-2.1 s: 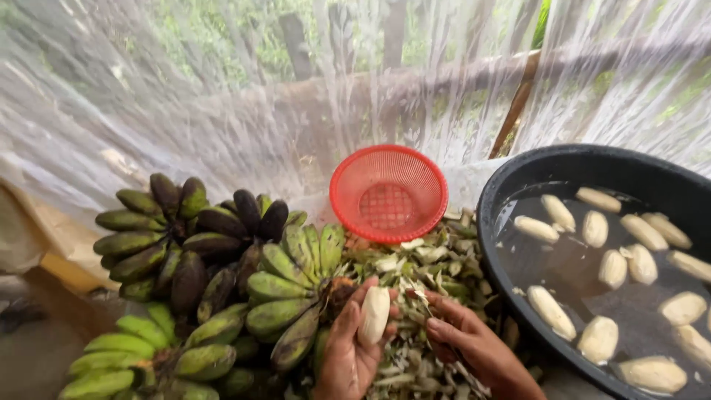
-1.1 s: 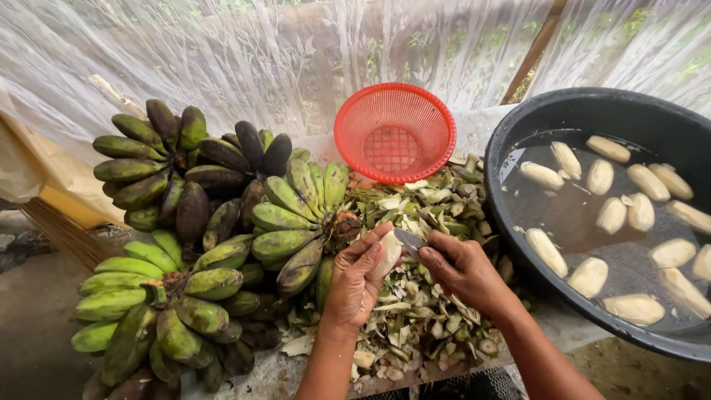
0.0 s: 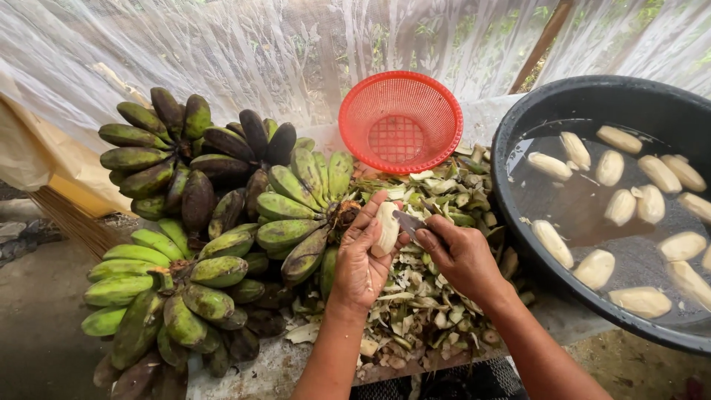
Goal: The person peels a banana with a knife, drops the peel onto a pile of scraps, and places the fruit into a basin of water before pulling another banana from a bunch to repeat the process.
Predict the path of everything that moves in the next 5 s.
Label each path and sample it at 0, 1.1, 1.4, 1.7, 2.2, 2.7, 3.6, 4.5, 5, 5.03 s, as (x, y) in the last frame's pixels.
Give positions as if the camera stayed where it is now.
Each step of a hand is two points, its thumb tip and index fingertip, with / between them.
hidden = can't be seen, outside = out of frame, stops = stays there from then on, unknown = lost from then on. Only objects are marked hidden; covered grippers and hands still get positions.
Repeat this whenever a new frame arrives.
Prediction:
kitchen knife: (412, 226) (387, 260) (408, 215) (399, 255) (390, 264) (386, 265) (400, 246) stops
right hand: (419, 234)/(430, 238) (402, 257)/(412, 254) (417, 224)/(425, 225) (406, 254)/(416, 254) (403, 262)/(414, 262) (401, 264)/(415, 264) (407, 257)/(418, 254) (404, 253)/(407, 236) (406, 257)/(411, 247) (406, 258)/(411, 247)

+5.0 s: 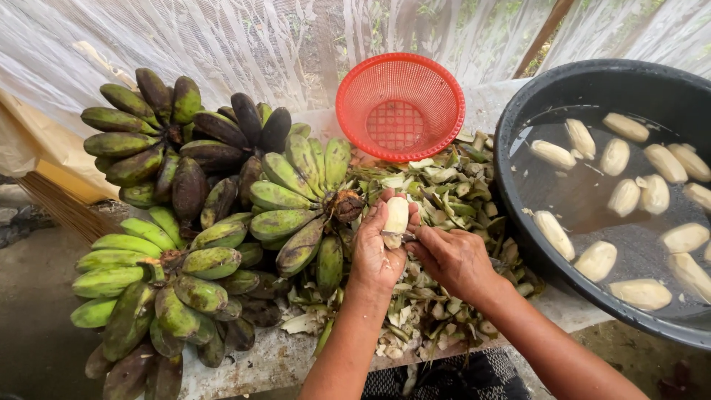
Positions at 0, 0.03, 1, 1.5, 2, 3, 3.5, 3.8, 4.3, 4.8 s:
kitchen knife: (402, 237) (402, 236) (403, 213) (412, 208) (414, 207) (407, 222) (405, 227) (409, 223) (415, 209) (420, 209)
right hand: (409, 248)/(415, 238) (409, 249)/(415, 238) (411, 223)/(424, 225) (419, 220)/(434, 223) (422, 222)/(434, 225) (413, 235)/(425, 236) (410, 239)/(418, 238) (415, 238)/(427, 243) (421, 226)/(431, 230) (426, 226)/(436, 230)

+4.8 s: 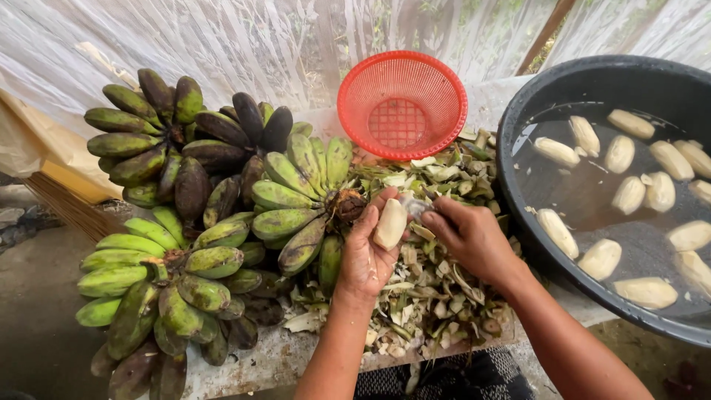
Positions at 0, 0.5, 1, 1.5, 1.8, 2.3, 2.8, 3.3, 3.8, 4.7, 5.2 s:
kitchen knife: (418, 209) (413, 230) (408, 239) (407, 244) (408, 244) (436, 265) (533, 241) (349, 143) (336, 171) (374, 218) (355, 206)
peeled banana: (390, 223) (387, 224) (386, 227) (390, 233) (391, 231) (408, 228) (558, 163) (584, 184) stops
single green banana: hidden hidden hidden hidden hidden hidden hidden hidden (338, 188) (368, 227) (354, 217)
bunch of green bananas: (301, 197) (301, 197) (301, 197) (301, 197) (301, 197) (301, 197) (301, 197) (294, 206) (281, 201) (298, 215) (287, 209)
left hand: (373, 210)/(388, 193) (372, 212)/(386, 191) (376, 218)/(387, 196) (382, 221)/(390, 200) (383, 223)/(389, 202) (407, 227)/(410, 203) (344, 243)/(333, 225) (321, 211)/(307, 162) (296, 205)/(293, 169) (333, 226)/(322, 186) (345, 236)/(318, 217)
right hand: (424, 226)/(434, 230) (417, 240)/(429, 241) (414, 250)/(431, 252) (414, 251)/(426, 243) (414, 255)/(425, 249) (438, 240)/(425, 229) (563, 187)/(522, 174) (353, 169)/(338, 131) (354, 204)/(356, 172) (370, 244)/(386, 215) (354, 234)/(357, 194)

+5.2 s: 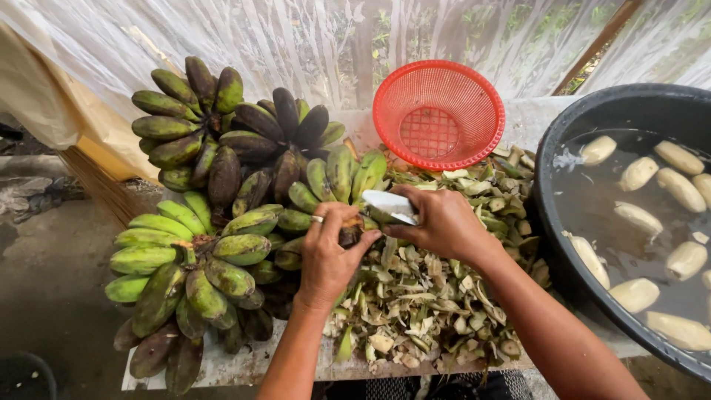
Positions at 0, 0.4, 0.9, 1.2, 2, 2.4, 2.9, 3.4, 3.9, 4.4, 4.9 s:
kitchen knife: (391, 207) (450, 256) (499, 232) (462, 230) (454, 221) (450, 224) (477, 234) (494, 220) (465, 256) (502, 244) (454, 253)
single green banana: (389, 217) (414, 252) (460, 212) (426, 210) (435, 205) (442, 207) (444, 216) (388, 188) (421, 207) (380, 221) (435, 224)
bunch of green bananas: (328, 202) (318, 178) (354, 204) stops
left hand: (378, 236)/(354, 214) (344, 205)/(312, 195) (470, 238)/(445, 203) (442, 224)/(420, 197) (444, 219)/(437, 182) (447, 226)/(440, 188) (444, 239)/(442, 201) (412, 198)/(400, 184) (439, 219)/(427, 200) (378, 223)/(377, 202) (414, 222)/(435, 213)
right hand: (388, 234)/(393, 194) (423, 239)/(408, 237) (476, 240)/(471, 195) (456, 244)/(472, 203) (468, 240)/(464, 183) (456, 241)/(448, 191) (467, 202)/(454, 206) (501, 203)/(483, 172) (464, 245)/(448, 212) (502, 221)/(492, 193) (456, 274)/(464, 210)

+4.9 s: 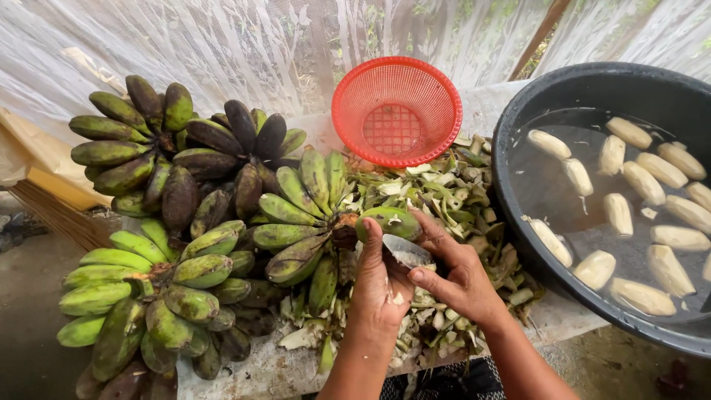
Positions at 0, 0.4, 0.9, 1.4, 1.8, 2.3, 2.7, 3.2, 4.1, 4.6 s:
kitchen knife: (409, 253) (414, 244) (446, 202) (414, 257) (402, 259) (405, 244) (456, 241) (403, 263) (397, 260) (399, 248)
single green banana: (388, 226) (388, 229) (405, 254) (369, 215) (377, 218) (381, 225) (383, 233) (389, 233) (381, 225) (378, 227)
left hand: (364, 226)/(389, 213) (368, 232)/(391, 217) (379, 238)/(413, 237) (345, 202)/(370, 197) (352, 205)/(373, 198) (360, 210)/(385, 201) (363, 214)/(392, 210) (370, 219)/(398, 212) (355, 214)/(375, 194) (357, 220)/(371, 199)
right hand: (411, 275)/(415, 209) (418, 262)/(415, 217) (444, 217)/(435, 185) (423, 271)/(416, 213) (408, 279)/(399, 210) (410, 265)/(398, 223) (451, 218)/(435, 193) (411, 280)/(405, 214) (400, 281)/(399, 219) (406, 268)/(397, 227)

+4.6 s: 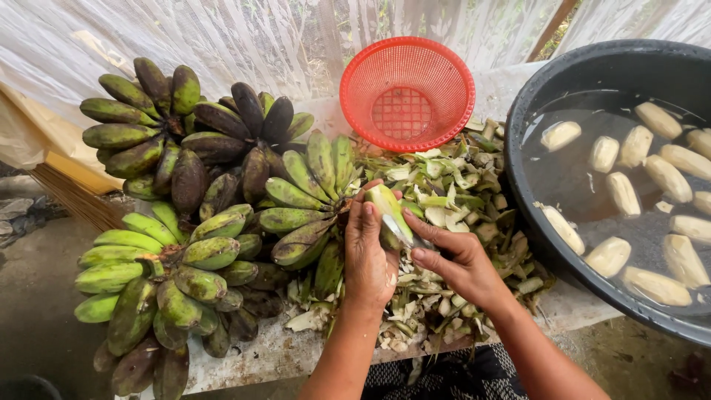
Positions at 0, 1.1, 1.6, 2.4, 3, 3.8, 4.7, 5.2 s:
kitchen knife: (407, 236) (419, 253) (462, 227) (397, 229) (432, 241) (411, 219) (443, 242) (451, 244)
single green banana: (386, 213) (380, 217) (389, 222) (377, 191) (392, 209) (399, 205) (403, 215) (381, 208)
left hand: (363, 206)/(378, 185) (380, 220)/(374, 192) (373, 203)/(392, 184) (356, 180)/(372, 159) (378, 203)/(379, 175) (396, 214)/(391, 181) (420, 234)/(404, 200) (349, 205)/(353, 180)
right hand: (413, 256)/(405, 214) (423, 226)/(399, 207) (461, 191)/(437, 176) (398, 249)/(399, 195) (435, 209)/(412, 190) (418, 239)/(414, 191) (443, 215)/(414, 196) (457, 212)/(423, 193)

